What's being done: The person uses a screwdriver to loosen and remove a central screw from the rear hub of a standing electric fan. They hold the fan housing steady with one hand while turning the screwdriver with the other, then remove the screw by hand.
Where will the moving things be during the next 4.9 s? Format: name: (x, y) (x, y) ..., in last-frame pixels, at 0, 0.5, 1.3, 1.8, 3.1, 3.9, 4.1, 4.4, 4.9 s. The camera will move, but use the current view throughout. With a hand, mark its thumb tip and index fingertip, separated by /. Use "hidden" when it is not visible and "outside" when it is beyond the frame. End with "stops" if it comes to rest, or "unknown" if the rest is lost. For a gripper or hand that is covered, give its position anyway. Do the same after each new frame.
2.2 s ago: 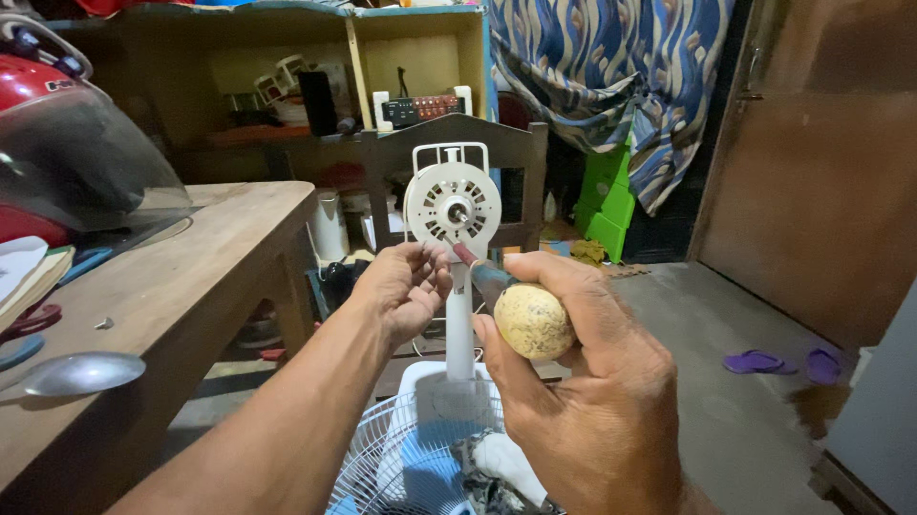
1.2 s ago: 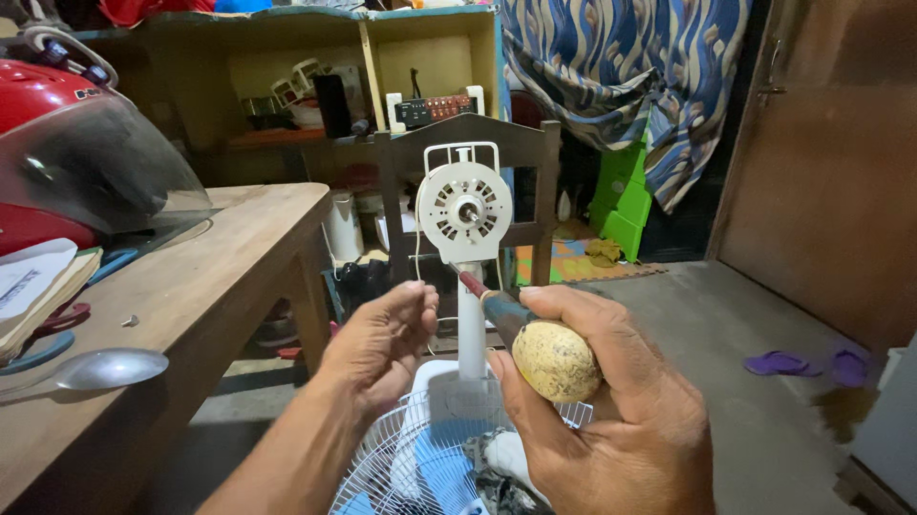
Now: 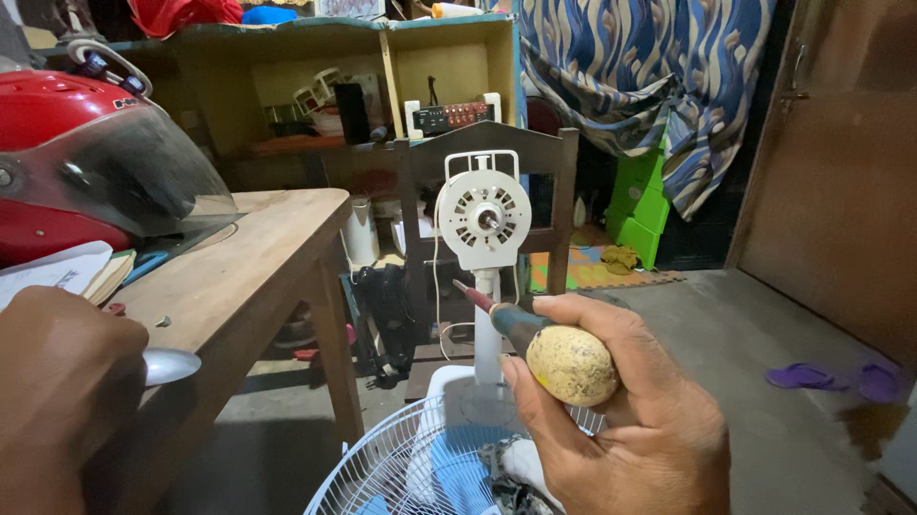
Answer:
screwdriver with yellow and blue handle: (520, 328) (564, 240) (556, 224) (540, 225) (550, 231) (566, 241) (560, 245) (567, 245) (571, 257)
left hand: (118, 377)/(120, 366) (403, 224)/(375, 174) (500, 217)/(483, 151) (499, 217)/(483, 148) (528, 241)/(439, 189) (524, 249)/(441, 189) stops
right hand: (512, 369)/(543, 308) (577, 275)/(624, 227) (552, 247)/(589, 208) (535, 240)/(579, 206) (564, 217)/(578, 238) (595, 220)/(586, 242) (556, 263)/(565, 235) (605, 229)/(558, 248) (605, 249)/(554, 257)

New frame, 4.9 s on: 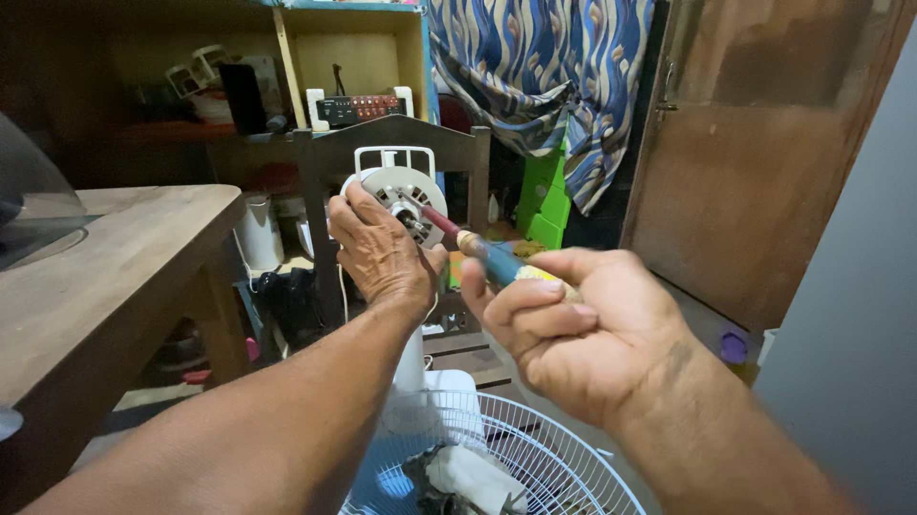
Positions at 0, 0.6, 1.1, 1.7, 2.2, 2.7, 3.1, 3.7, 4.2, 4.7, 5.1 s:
screwdriver with yellow and blue handle: (493, 257) (498, 252) (495, 256) (491, 247) (469, 251) (478, 244) (474, 249) stops
left hand: (444, 248)/(349, 183) (445, 251)/(352, 183) (445, 251)/(349, 182) (414, 238)/(352, 210) (429, 201)/(423, 195) (424, 198)/(420, 197) stops
right hand: (526, 248)/(475, 257) (524, 252)/(480, 256) (529, 252)/(494, 256) (530, 235)/(514, 251) (483, 266)/(477, 266) (489, 285)/(492, 268) (502, 249)/(487, 263) (493, 280)/(490, 290) (499, 270)/(497, 271) (472, 284)/(478, 268) (510, 251)/(489, 273)

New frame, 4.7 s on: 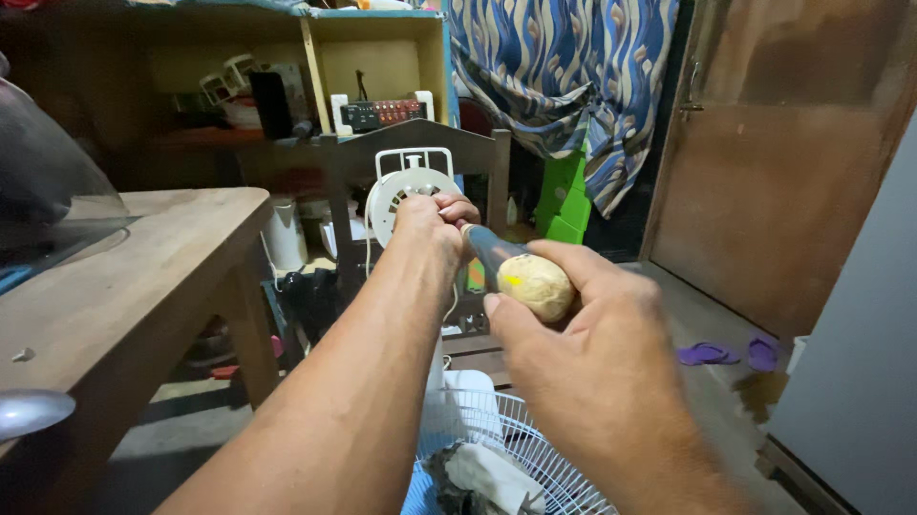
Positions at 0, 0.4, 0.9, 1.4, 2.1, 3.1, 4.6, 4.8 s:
screwdriver with yellow and blue handle: (491, 250) (489, 249) (491, 255) (495, 257) (501, 262) (590, 220) (465, 321) (470, 318)
left hand: (442, 204)/(438, 199) (442, 207)/(436, 200) (443, 207)/(437, 203) (444, 211)/(438, 206) (450, 209)/(446, 202) (387, 249)/(415, 256) (406, 251)/(389, 252) (387, 236)/(373, 229)
right hand: (492, 286)/(497, 271) (528, 254)/(508, 276) (511, 284)/(517, 292) (498, 287)/(520, 256) (553, 255)/(525, 285) (641, 222)/(645, 231) (441, 240)/(457, 245) (442, 240)/(463, 240)

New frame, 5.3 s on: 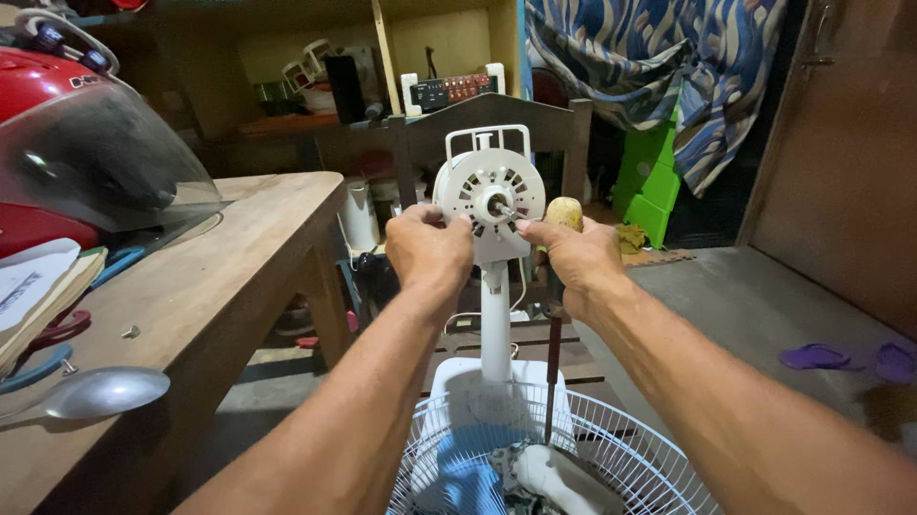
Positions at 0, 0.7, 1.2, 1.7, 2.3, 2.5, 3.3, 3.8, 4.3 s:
screwdriver with yellow and blue handle: (555, 309) (566, 324) (553, 320) (551, 315) (553, 316) (554, 320) (717, 143) (634, 161) (639, 181)
left hand: (463, 221)/(449, 219) (470, 238)/(472, 257) (445, 220)/(467, 256) (431, 199)/(458, 249) (422, 196)/(461, 232) (427, 192)/(460, 241) (436, 196)/(459, 247) (441, 197)/(460, 254) (441, 198)/(461, 256)
right hand: (521, 229)/(537, 227) (533, 221)/(541, 233) (527, 216)/(536, 228) (533, 207)/(540, 223) (533, 201)/(540, 221) (534, 203)/(541, 228) (771, 86)/(839, 55) (667, 118)/(727, 103) (695, 130)/(753, 143)

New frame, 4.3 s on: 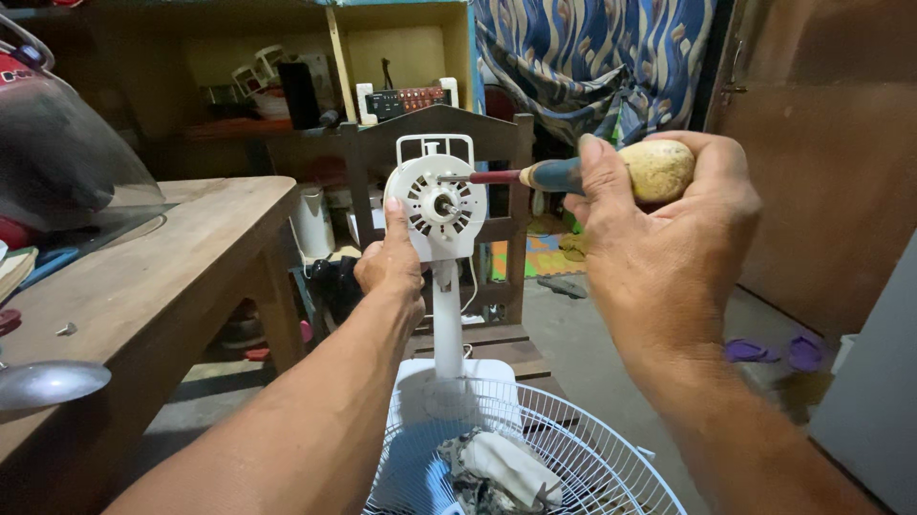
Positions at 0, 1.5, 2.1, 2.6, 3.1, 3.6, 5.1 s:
screwdriver with yellow and blue handle: (553, 176) (584, 222) (524, 193) (518, 178) (525, 192) (524, 203) (499, 190)
left hand: (395, 197)/(414, 252) (395, 193)/(416, 246) (396, 194)/(416, 249) (396, 195)/(419, 245) (397, 196)/(424, 242) (401, 199)/(415, 246) (388, 198)/(423, 169)
right hand: (592, 134)/(638, 147) (655, 204)/(641, 225) (565, 168)/(623, 186) (527, 160)/(569, 145) (542, 191)/(569, 179) (554, 206)/(553, 214) (552, 178)/(503, 195)

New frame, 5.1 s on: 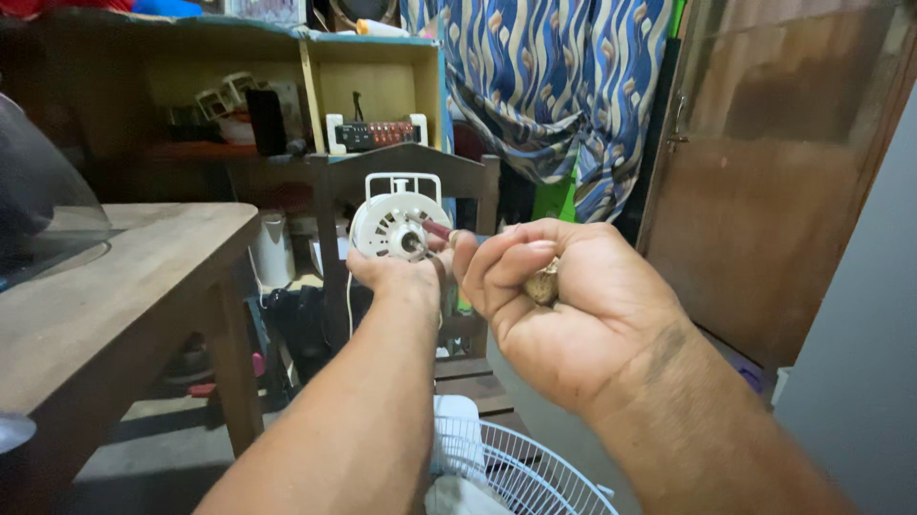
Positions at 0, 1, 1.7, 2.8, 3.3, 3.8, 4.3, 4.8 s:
screwdriver with yellow and blue handle: (461, 240) (491, 243) (467, 218) (477, 257) (481, 264) (488, 269) (484, 270) (510, 238)
left hand: (354, 235)/(390, 207) (348, 241)/(399, 216) (343, 226)/(403, 209) (350, 234)/(400, 215) (347, 234)/(397, 215) (346, 233)/(396, 214) (346, 234)/(398, 213) (400, 287)/(366, 313)
right hand: (511, 232)/(465, 245) (548, 217)/(505, 257) (491, 206)/(494, 214) (488, 255)/(498, 251) (492, 281)/(497, 260) (521, 258)/(485, 265) (516, 270)/(510, 264) (557, 219)/(554, 216)

